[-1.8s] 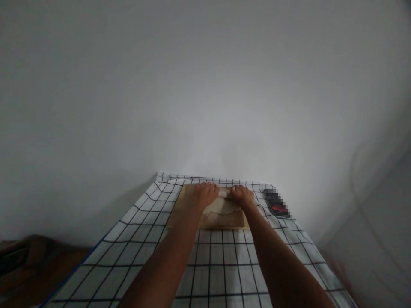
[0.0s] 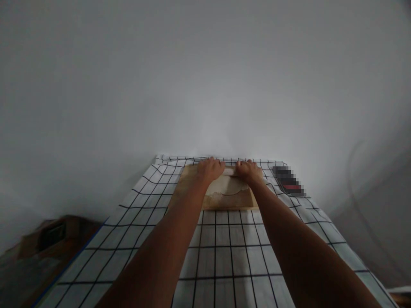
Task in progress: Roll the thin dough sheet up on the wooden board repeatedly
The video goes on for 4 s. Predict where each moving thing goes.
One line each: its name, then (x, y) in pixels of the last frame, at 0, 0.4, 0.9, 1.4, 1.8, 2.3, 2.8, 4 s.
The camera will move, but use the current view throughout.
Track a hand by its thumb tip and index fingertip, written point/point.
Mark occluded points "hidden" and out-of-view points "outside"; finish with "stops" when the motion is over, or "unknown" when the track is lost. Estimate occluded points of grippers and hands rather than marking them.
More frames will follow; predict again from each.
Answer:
wooden rolling pin: (229, 172) (228, 170) (230, 177) (227, 195) (231, 186) (231, 174) (230, 170) (226, 192)
left hand: (221, 164)/(218, 166) (220, 161)/(218, 164) (220, 172)/(219, 172) (220, 192)/(222, 182) (223, 183)/(223, 175) (223, 165)/(221, 168) (224, 160)/(220, 163) (222, 195)/(222, 184)
right hand: (239, 162)/(242, 166) (239, 160)/(241, 163) (241, 173)/(240, 175) (240, 191)/(242, 184) (238, 179)/(240, 180) (240, 165)/(241, 168) (240, 159)/(242, 163) (233, 193)/(231, 186)

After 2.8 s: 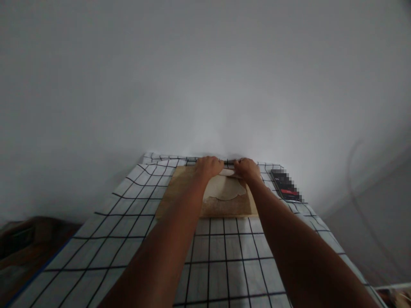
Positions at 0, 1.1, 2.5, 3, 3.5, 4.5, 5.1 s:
wooden rolling pin: (227, 172) (222, 198) (223, 169) (223, 169) (222, 180) (222, 196) (228, 183)
thin dough sheet: (224, 187) (215, 185) (223, 186) (224, 187) (221, 189) (220, 183) (224, 190)
left hand: (220, 161)/(216, 164) (218, 202)/(219, 189) (221, 157)/(214, 160) unknown
right hand: (237, 161)/(239, 165) (231, 200)/(228, 191) unknown

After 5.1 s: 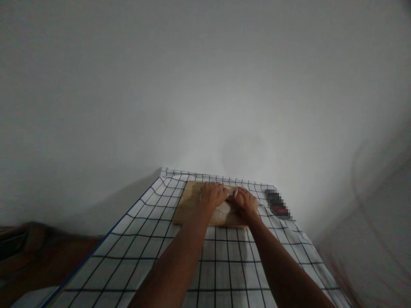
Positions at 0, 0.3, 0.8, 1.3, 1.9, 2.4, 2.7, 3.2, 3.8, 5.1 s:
wooden rolling pin: (230, 198) (231, 193) (227, 188) (229, 190) (229, 205) (250, 183) (249, 183) (236, 188) (252, 180) (242, 184)
thin dough sheet: (226, 204) (227, 203) (226, 203) (226, 201) (226, 197) (222, 200) (224, 200) (218, 205) (216, 204) (214, 203)
left hand: (225, 190)/(224, 191) (225, 184)/(223, 185) (227, 177)/(224, 179) (225, 180)/(222, 182) (227, 203)/(228, 197) (206, 194)/(206, 185) (209, 200)/(211, 190) (208, 201)/(211, 194) (214, 208)/(215, 197) (200, 199)/(201, 194)
right hand: (237, 191)/(236, 192) (237, 186)/(236, 190) (234, 177)/(236, 182) (236, 181)/(237, 183) (233, 203)/(237, 199) (247, 192)/(246, 198) (248, 193)/(245, 200) (237, 200)/(235, 209) (251, 192)/(249, 199) (243, 196)/(241, 202)

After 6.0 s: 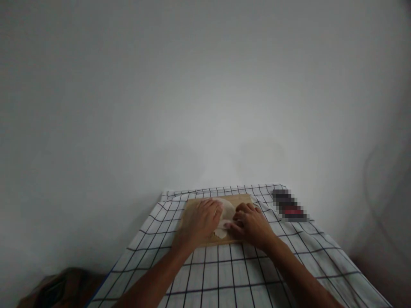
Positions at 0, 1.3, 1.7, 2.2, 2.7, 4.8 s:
wooden rolling pin: (225, 224) (230, 220) (230, 227) (229, 228) (224, 217) (226, 211)
left hand: (222, 207)/(224, 204) (224, 208)/(222, 203) (223, 218)/(222, 215) (223, 218)/(223, 216) (210, 206)/(211, 207) (213, 199)/(213, 199)
right hand: (231, 223)/(235, 220) (237, 212)/(236, 210) (233, 229)/(234, 221) (235, 234)/(232, 226) (237, 219)/(233, 211) (241, 201)/(238, 201)

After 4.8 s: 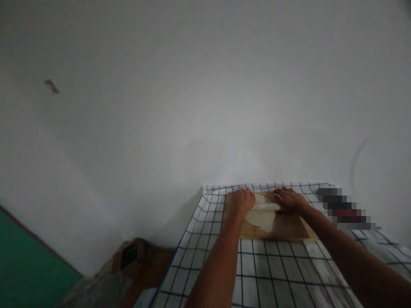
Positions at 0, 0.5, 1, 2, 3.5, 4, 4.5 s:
wooden rolling pin: (265, 206) (265, 206) (264, 210) (265, 200) stops
right hand: (279, 197)/(276, 196) (278, 196)/(275, 195) (276, 213)/(274, 208) (275, 189)/(275, 192) (276, 196)/(275, 197) (276, 191)/(276, 193) (278, 189)/(277, 191)

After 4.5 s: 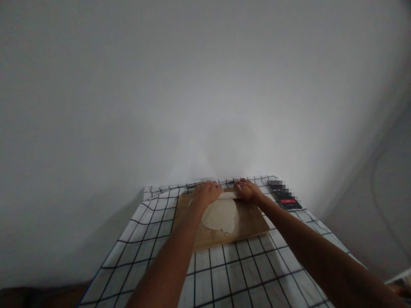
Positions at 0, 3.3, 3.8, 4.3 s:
wooden rolling pin: (225, 196) (230, 220) (227, 218) (227, 212)
left hand: (217, 187)/(215, 188) (217, 214)/(214, 199) (217, 206)/(213, 192) (214, 202)/(208, 191)

